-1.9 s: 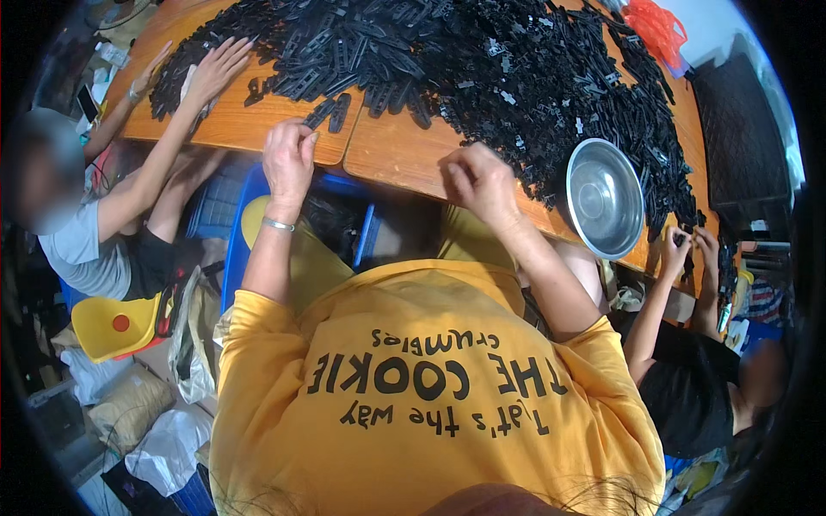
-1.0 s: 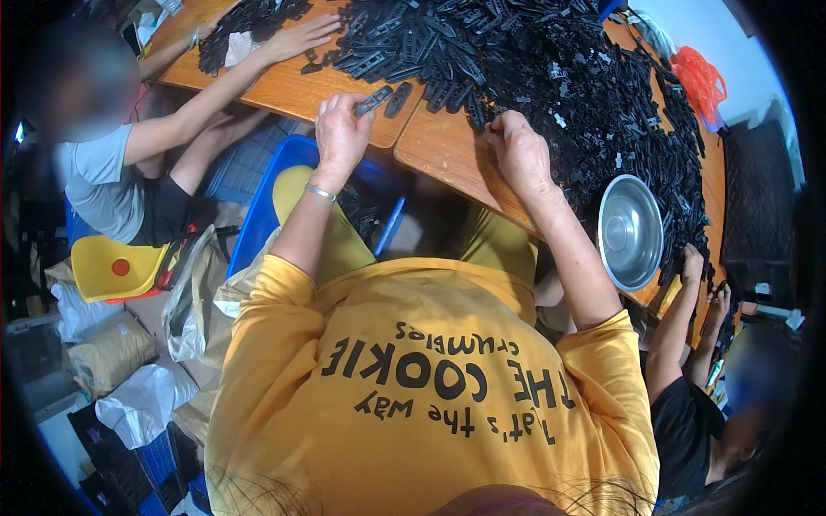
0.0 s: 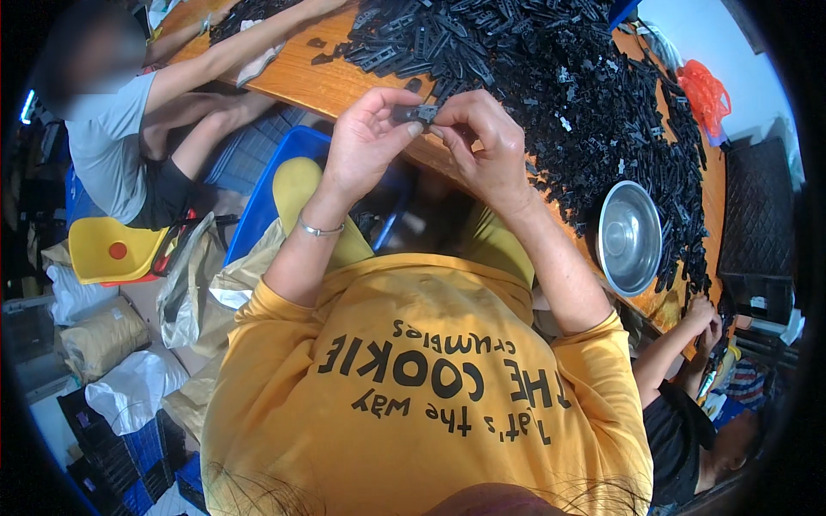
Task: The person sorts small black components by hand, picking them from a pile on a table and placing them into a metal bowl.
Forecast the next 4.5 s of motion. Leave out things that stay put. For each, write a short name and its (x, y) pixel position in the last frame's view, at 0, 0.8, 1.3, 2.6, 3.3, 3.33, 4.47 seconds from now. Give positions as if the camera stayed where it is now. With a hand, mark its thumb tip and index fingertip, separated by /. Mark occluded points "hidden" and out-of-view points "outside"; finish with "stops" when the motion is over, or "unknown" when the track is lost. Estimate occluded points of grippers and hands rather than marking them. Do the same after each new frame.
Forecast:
long black plastic clip: (413, 114) (416, 126) (402, 176) hidden hidden hidden hidden
long black plastic clip: (412, 88) (412, 88) (412, 88) (426, 107) (470, 129) (470, 129) (451, 152)
left hand: (419, 129)/(418, 99) (425, 141)/(426, 117) (399, 185)/(402, 167) (417, 120)/(412, 110) (465, 141)/(460, 123) (463, 142)/(459, 123) (455, 164)/(462, 144)
right hand: (437, 128)/(446, 120) (449, 139)/(450, 134) (411, 196)/(421, 181) (487, 134)/(492, 130) (475, 143)/(486, 137) (475, 144)/(486, 139) (473, 165)/(475, 156)

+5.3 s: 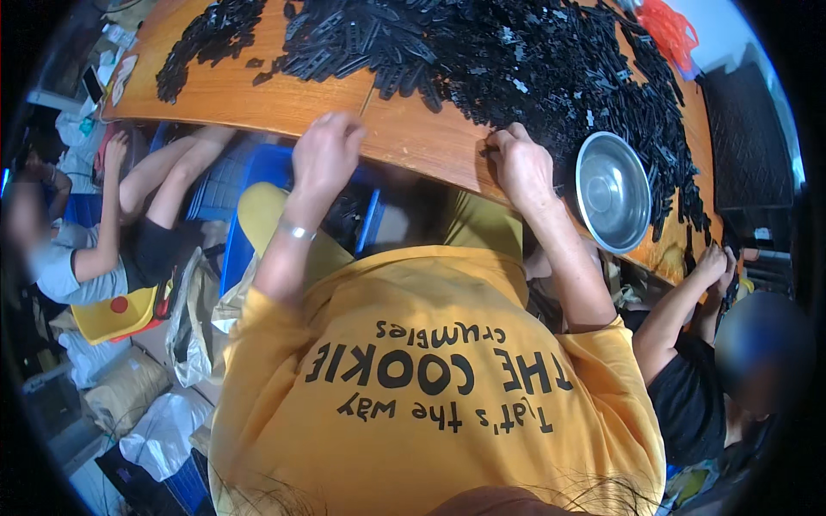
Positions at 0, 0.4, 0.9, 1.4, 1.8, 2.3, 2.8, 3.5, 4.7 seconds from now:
long black plastic clip: hidden hidden (398, 103) (406, 108) (402, 110) (397, 134) (391, 166) hidden hidden
left hand: (359, 134)/(352, 127) (399, 85)/(386, 73) (377, 101)/(390, 91) (388, 110)/(401, 93) (388, 111)/(402, 96) (393, 117)/(412, 117) (393, 176)/(396, 152) (421, 109)/(434, 101) (423, 98)/(418, 72)
right hand: (500, 154)/(495, 146) (484, 149)/(483, 144) (429, 114)/(432, 110) (434, 126)/(435, 119) (440, 130)/(437, 124) (429, 138)/(424, 134) (399, 182)/(408, 167) (485, 138)/(481, 132) (440, 104)/(450, 98)

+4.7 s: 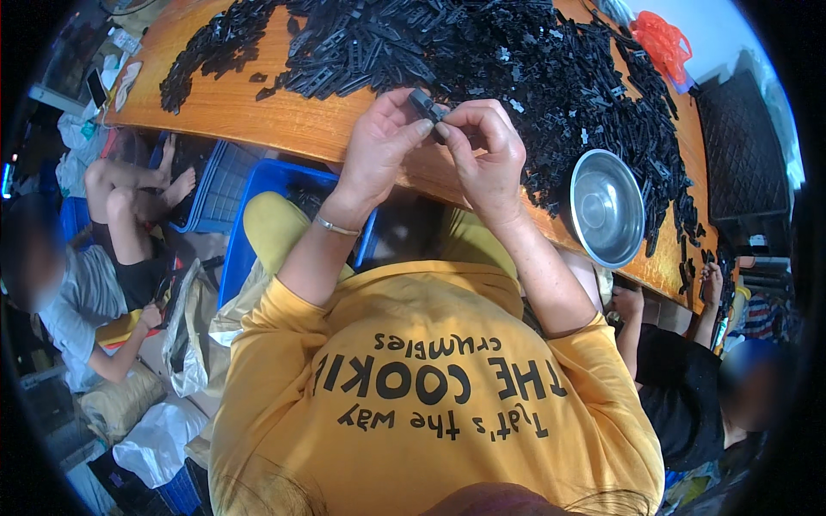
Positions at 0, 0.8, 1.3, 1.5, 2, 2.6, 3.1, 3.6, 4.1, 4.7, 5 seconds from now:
long black plastic clip: (426, 107) (410, 134) (412, 166) (401, 196) hidden hidden hidden hidden hidden hidden hidden
long black plastic clip: hidden hidden (412, 103) (412, 103) (412, 103) (426, 120) (421, 129) (420, 143) (430, 164) hidden hidden
left hand: (426, 120)/(421, 94) (403, 110)/(420, 115) (413, 177)/(417, 153) (396, 205)/(400, 180) (365, 164)/(365, 158) (422, 127)/(413, 110) (420, 137)/(415, 123) (433, 154)/(437, 137) (426, 174)/(432, 157) (350, 154)/(343, 147) (385, 95)/(369, 90)
right hand: (442, 127)/(452, 121) (434, 143)/(437, 136) (427, 179)/(433, 162) (406, 213)/(416, 197) (508, 185)/(502, 176) (475, 182)/(487, 175) (456, 153)/(462, 147) (443, 151)/(446, 146) (432, 177)/(440, 164) (440, 126)/(441, 116) (439, 122)/(442, 117)

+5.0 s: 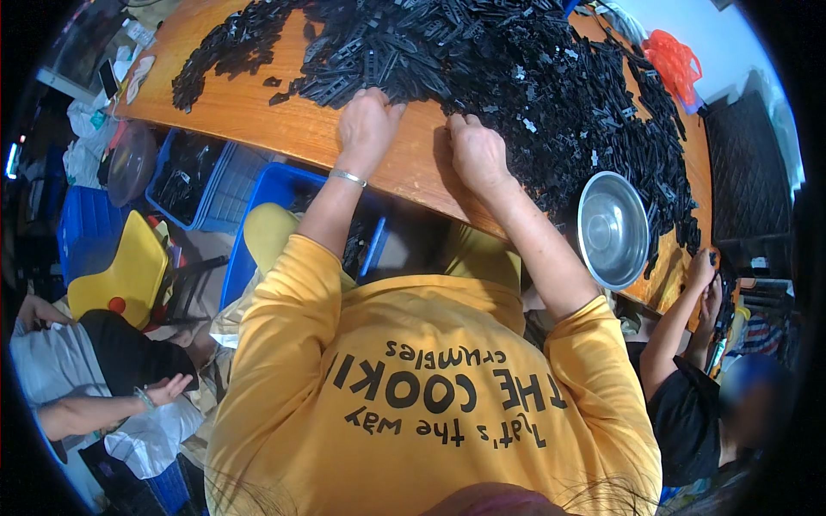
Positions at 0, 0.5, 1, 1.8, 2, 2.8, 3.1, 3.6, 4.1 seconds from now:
long black plastic clip: (400, 116) (399, 130) (405, 135) (411, 151) (417, 164) (414, 160) (411, 160) (377, 198) hidden
left hand: (400, 107)/(384, 101) (392, 140)/(381, 133) (396, 145)/(391, 132) (415, 157)/(416, 141) (409, 151)/(417, 145) (414, 167)/(415, 136) (417, 175)/(416, 143) (376, 205)/(377, 181) (371, 111)/(367, 100)
right hand: (452, 138)/(455, 132) (437, 159)/(446, 152) (439, 155)/(443, 148) (444, 157)/(439, 150) (444, 153)/(443, 145) (432, 166)/(436, 160) (425, 180)/(433, 169) (410, 222)/(423, 214) (498, 186)/(497, 173)

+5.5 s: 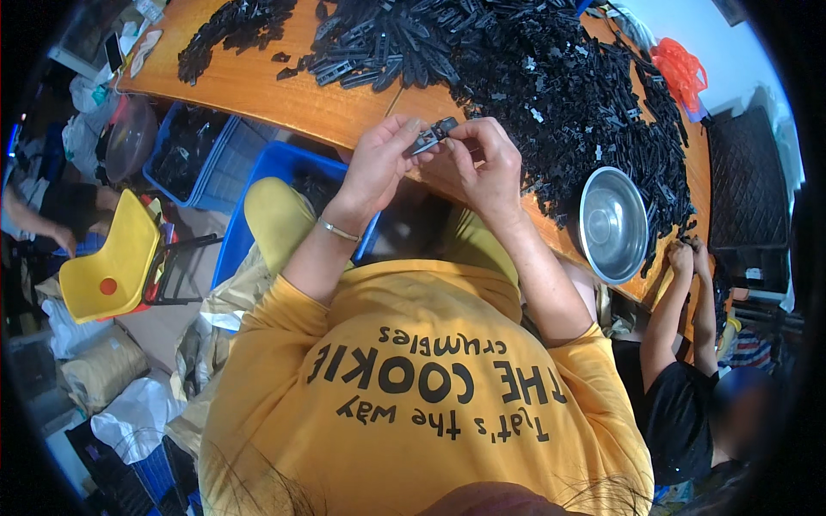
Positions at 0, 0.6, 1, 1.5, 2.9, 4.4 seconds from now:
long black plastic clip: (431, 135) (428, 137) (422, 134) (392, 170) hidden hidden
long black plastic clip: hidden hidden hidden hidden (402, 98) (424, 128)
left hand: (418, 129)/(423, 123) (422, 144)/(425, 117) (426, 146)/(426, 117) (401, 180)/(401, 153) (401, 105)/(387, 98) (410, 106)/(426, 111)
right hand: (451, 141)/(458, 135) (450, 145)/(455, 140) (444, 153)/(450, 145) (400, 194)/(412, 183) (439, 139)/(443, 131) (443, 141)/(442, 135)

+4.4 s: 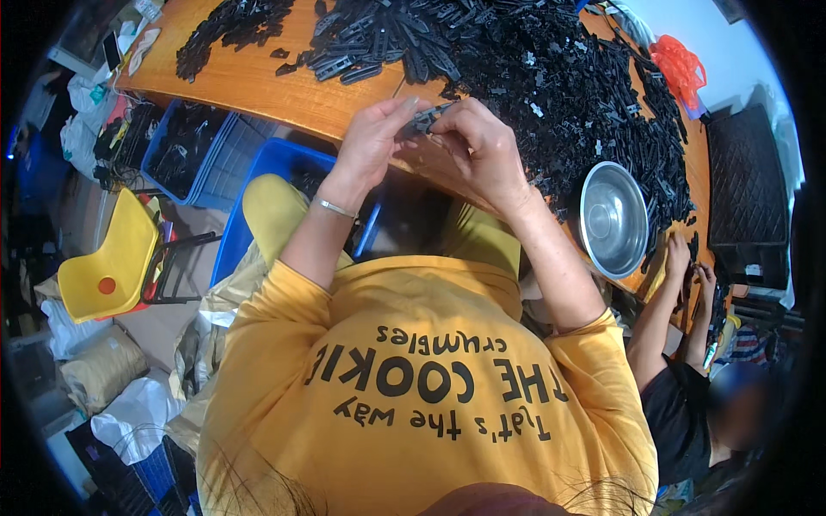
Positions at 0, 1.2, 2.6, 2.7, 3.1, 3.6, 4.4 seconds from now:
long black plastic clip: (423, 121) (411, 156) hidden hidden hidden hidden hidden
long black plastic clip: hidden hidden (379, 101) (380, 101) (407, 112) (429, 121) (420, 125)
left hand: (409, 100)/(426, 105) (411, 163)/(416, 145) (372, 108)/(366, 98) (372, 108)/(364, 97) (410, 123)/(401, 106) (415, 120)/(426, 104) (424, 140)/(424, 109)
right hand: (443, 135)/(442, 128) (427, 166)/(433, 151) (470, 145)/(473, 130) (463, 145)/(464, 130) (438, 122)/(440, 108) (450, 130)/(454, 120) (440, 142)/(443, 132)

